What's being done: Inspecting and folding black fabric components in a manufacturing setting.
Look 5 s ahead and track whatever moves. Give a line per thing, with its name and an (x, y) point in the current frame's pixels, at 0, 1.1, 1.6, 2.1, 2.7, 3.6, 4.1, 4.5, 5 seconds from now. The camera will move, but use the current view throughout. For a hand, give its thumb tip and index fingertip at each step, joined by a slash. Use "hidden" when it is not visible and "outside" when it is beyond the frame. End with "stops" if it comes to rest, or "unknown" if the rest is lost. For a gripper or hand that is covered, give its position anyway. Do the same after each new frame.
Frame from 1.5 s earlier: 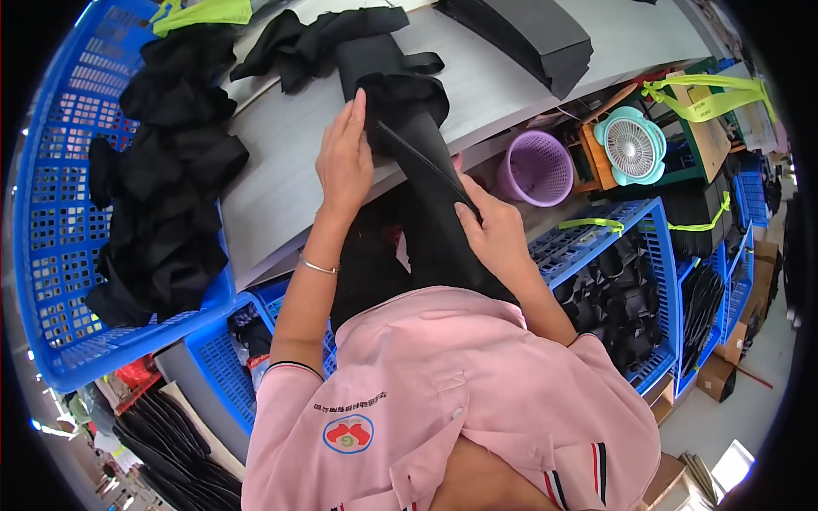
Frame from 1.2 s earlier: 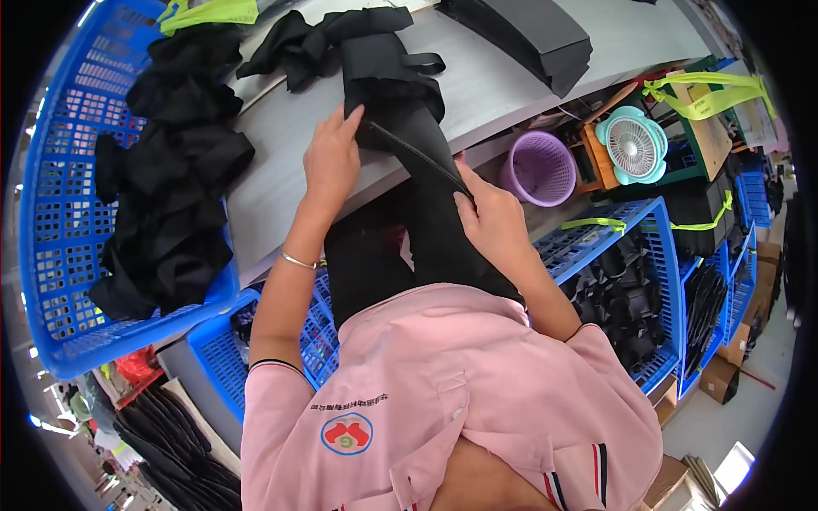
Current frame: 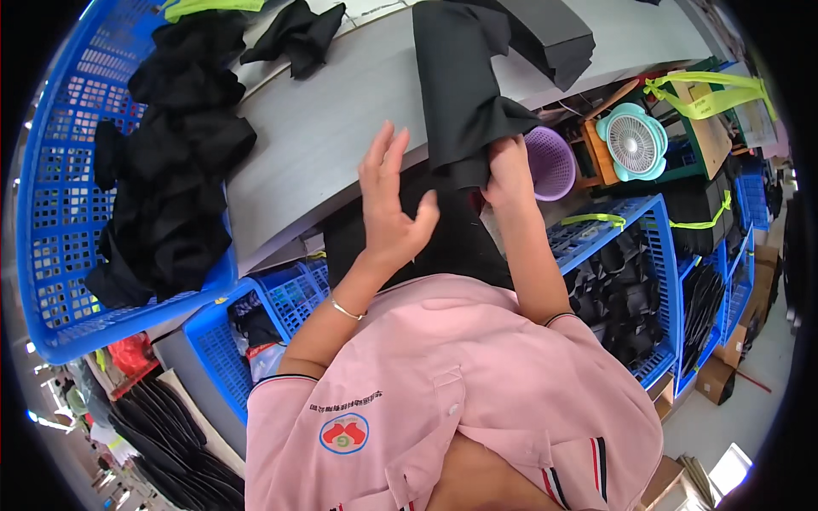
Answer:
black fabric sleeve with loop: (463, 89) (457, 94) (443, 91) (416, 91) (412, 69) (407, 72) (413, 63) (424, 78) (409, 113)
left hand: (432, 193)/(406, 130) (436, 177)/(447, 131) (422, 178)/(424, 132) (378, 179)/(383, 165) (433, 166)/(436, 164) (385, 121)/(381, 101) (430, 126)/(449, 96) (431, 132)/(443, 113) (389, 124)/(400, 120)
right hand: (482, 117)/(470, 106) (485, 115)/(466, 109) (473, 113)/(452, 105) (417, 144)/(411, 130) (412, 131)/(412, 111) (410, 132)/(406, 116) (405, 137)/(409, 108) (409, 157)/(409, 130) (434, 182)/(430, 177)

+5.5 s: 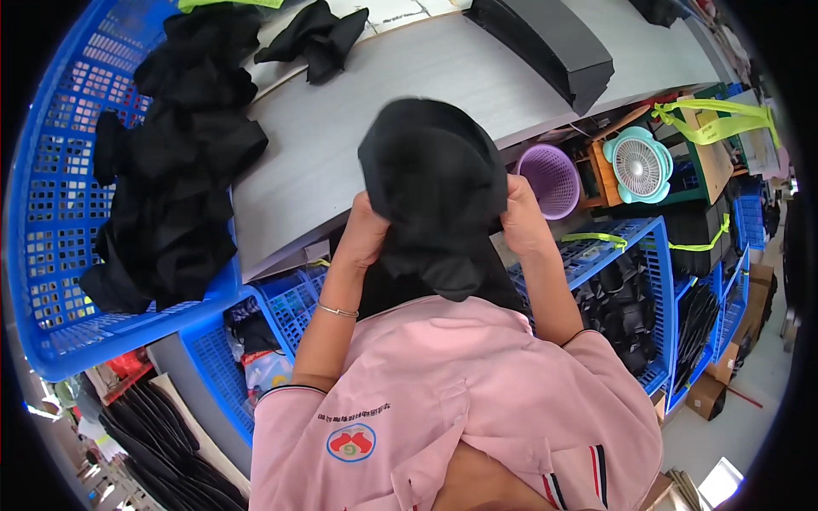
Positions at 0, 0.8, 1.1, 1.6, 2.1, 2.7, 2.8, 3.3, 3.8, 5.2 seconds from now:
black fabric sleeve with loop: (435, 192) (424, 202) (424, 216) (429, 169) (422, 162) (424, 168) (426, 168) (435, 184) (439, 194) (467, 228)
left hand: (409, 199)/(415, 181) (395, 198)/(391, 179) (385, 181)/(396, 167) (394, 163)/(384, 144) (425, 132)/(440, 121) (442, 189)/(452, 130) (443, 197)/(455, 135) (394, 170)/(384, 156) (411, 203)/(404, 188) (435, 184)/(447, 179)
right hand: (475, 193)/(464, 182) (463, 218)/(460, 208) (454, 216)/(448, 200) (450, 169)/(450, 180) (458, 167)/(451, 177) (478, 212)/(466, 207) (499, 180)/(486, 174) (473, 179)/(465, 175) (485, 173)/(507, 182) (526, 217)/(517, 208)

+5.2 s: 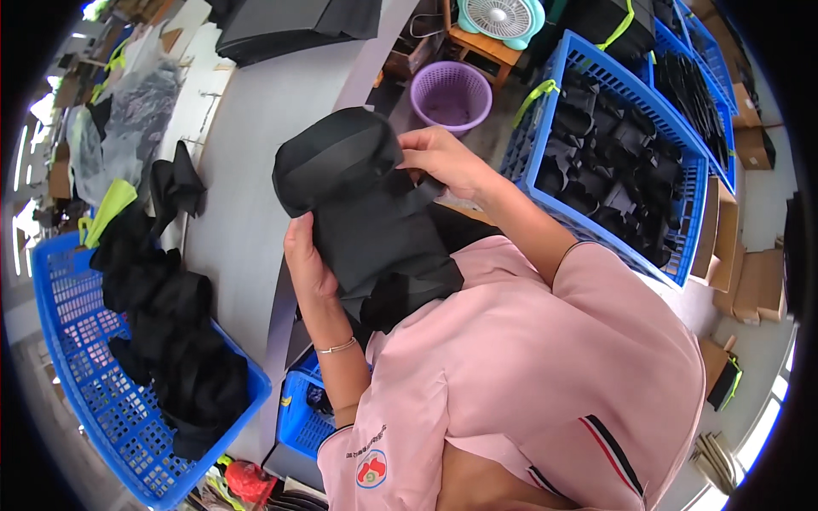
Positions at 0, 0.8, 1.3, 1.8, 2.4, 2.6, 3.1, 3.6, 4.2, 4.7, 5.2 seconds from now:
black fabric sleeve with loop: (363, 215) (415, 151) (657, 220) hidden hidden hidden hidden hidden hidden hidden hidden
black fabric sleeve with loop: (176, 187) (176, 187) (176, 187) (176, 187) (193, 208) (204, 243) (235, 228) (259, 216) (269, 206) (273, 220) (249, 208)
left hand: (304, 211)/(318, 195) (341, 179)/(355, 156) (360, 215)/(362, 200) (340, 232)/(346, 218) (287, 254)/(248, 252) (267, 234)/(232, 215) (293, 238)/(275, 211) (343, 233)/(333, 216) (270, 225)/(269, 215) (281, 205)/(265, 197) (254, 214)/(236, 212)
right hand: (395, 163)/(382, 163) (472, 185)/(469, 168) (661, 234)/(657, 232) (402, 144)/(393, 135) (237, 189)/(230, 188) (263, 226)/(245, 227) (304, 229)/(294, 223) (254, 175)/(249, 178) (270, 166)/(266, 173) (262, 192)/(254, 175) (248, 204)/(227, 202)

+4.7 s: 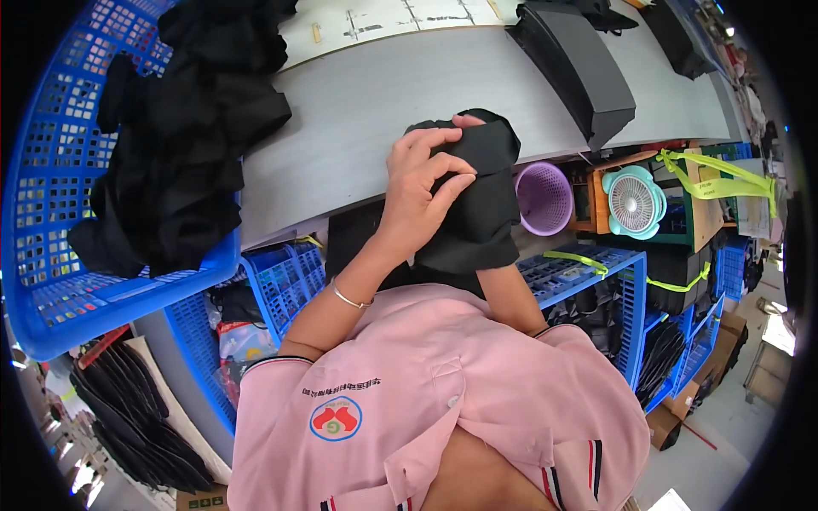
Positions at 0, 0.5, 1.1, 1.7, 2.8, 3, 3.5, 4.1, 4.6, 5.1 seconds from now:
black fabric sleeve with loop: (470, 194) (491, 179) (479, 177) (432, 177) (391, 247) (361, 226) (372, 230) (369, 223) (393, 207) (389, 208)
left hand: (468, 181)/(466, 160) (434, 151)/(424, 130) (433, 144)/(438, 144) (415, 113)/(414, 118) (458, 140)/(488, 125) (351, 128)/(372, 112) (378, 143)/(384, 126) (377, 132)/(384, 121) (390, 177)/(412, 165) (372, 173)/(394, 160)
right hand: (462, 150)/(460, 124) (461, 153)/(452, 128) (455, 135)/(458, 120) (488, 196)/(499, 175) (407, 255)/(394, 248) (449, 194)/(447, 186) (402, 193)/(410, 173) (470, 187)/(463, 202) (466, 181)/(483, 139) (460, 209)/(469, 193)

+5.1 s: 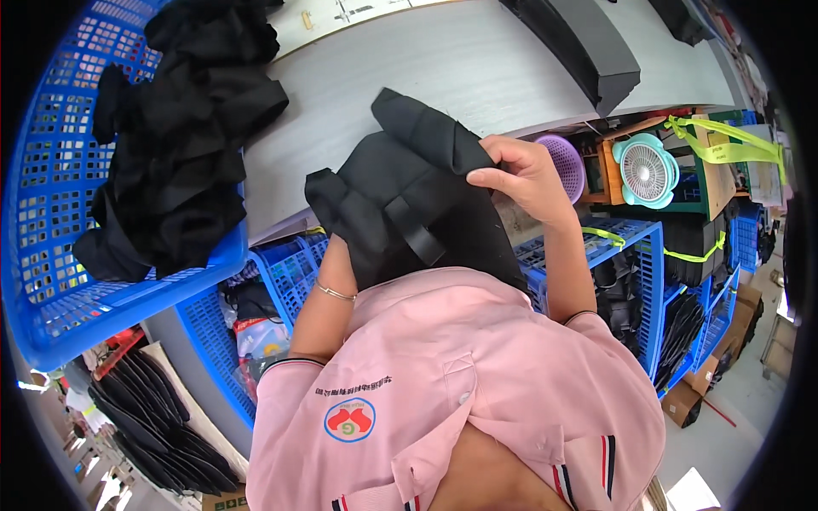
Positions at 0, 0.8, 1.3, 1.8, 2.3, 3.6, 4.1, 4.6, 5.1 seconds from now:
black fabric sleeve with loop: (396, 185) (402, 68) (423, 63) (440, 77) (430, 82) (419, 65) (411, 59) (418, 61) (418, 61)
dark gray insert panel: hidden hidden hidden hidden hidden hidden (580, 14) (585, 26) (521, 153)
left hand: (376, 152)/(398, 139) (379, 134)/(387, 116) (386, 56)/(384, 48) (436, 109)/(437, 100) (418, 106)/(417, 96) (384, 115)/(363, 85) (404, 65)/(397, 59) (451, 137)/(452, 118) (487, 177)/(527, 197)
right hand: (471, 181)/(478, 163) (484, 44)/(480, 35) (459, 95)/(450, 88) (456, 113)/(457, 104) (441, 117)/(437, 110) (478, 101)/(488, 96) (576, 50)/(598, 41) (575, 81)/(580, 78) (509, 217)/(514, 213)

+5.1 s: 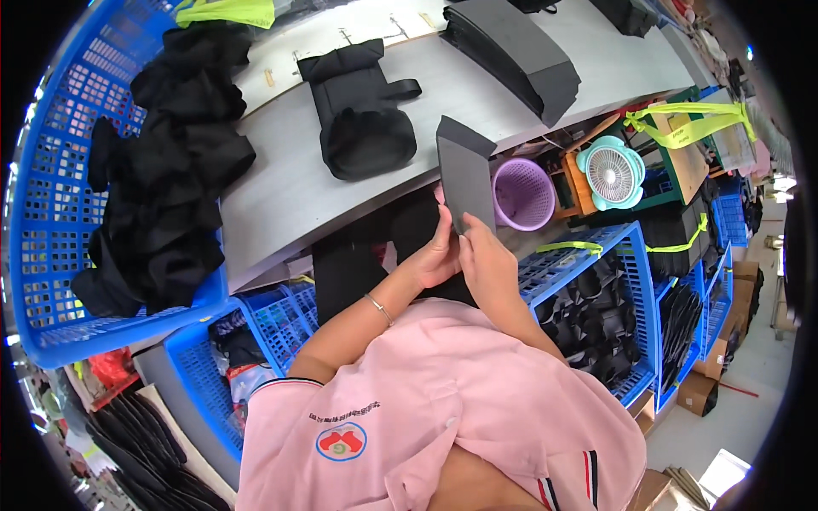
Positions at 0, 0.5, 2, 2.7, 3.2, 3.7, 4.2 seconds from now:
black fabric sleeve with loop: (358, 110) (358, 110) (405, 119) (426, 126) (413, 137) (418, 123) (382, 118)
dark gray insert panel: (468, 176) (428, 203) hidden hidden hidden hidden hidden
left hand: (439, 205)/(486, 219) (436, 203)/(447, 178) (421, 221)/(462, 193) (410, 200)/(413, 156) (416, 214)/(410, 166) (402, 217)/(383, 168) (372, 200)/(381, 187)
right hand: (465, 239)/(469, 235) (476, 247)/(478, 248) (411, 181)/(412, 172) (446, 145)/(435, 137) (443, 150)/(424, 145) (440, 142)/(424, 134) (388, 179)/(385, 151)

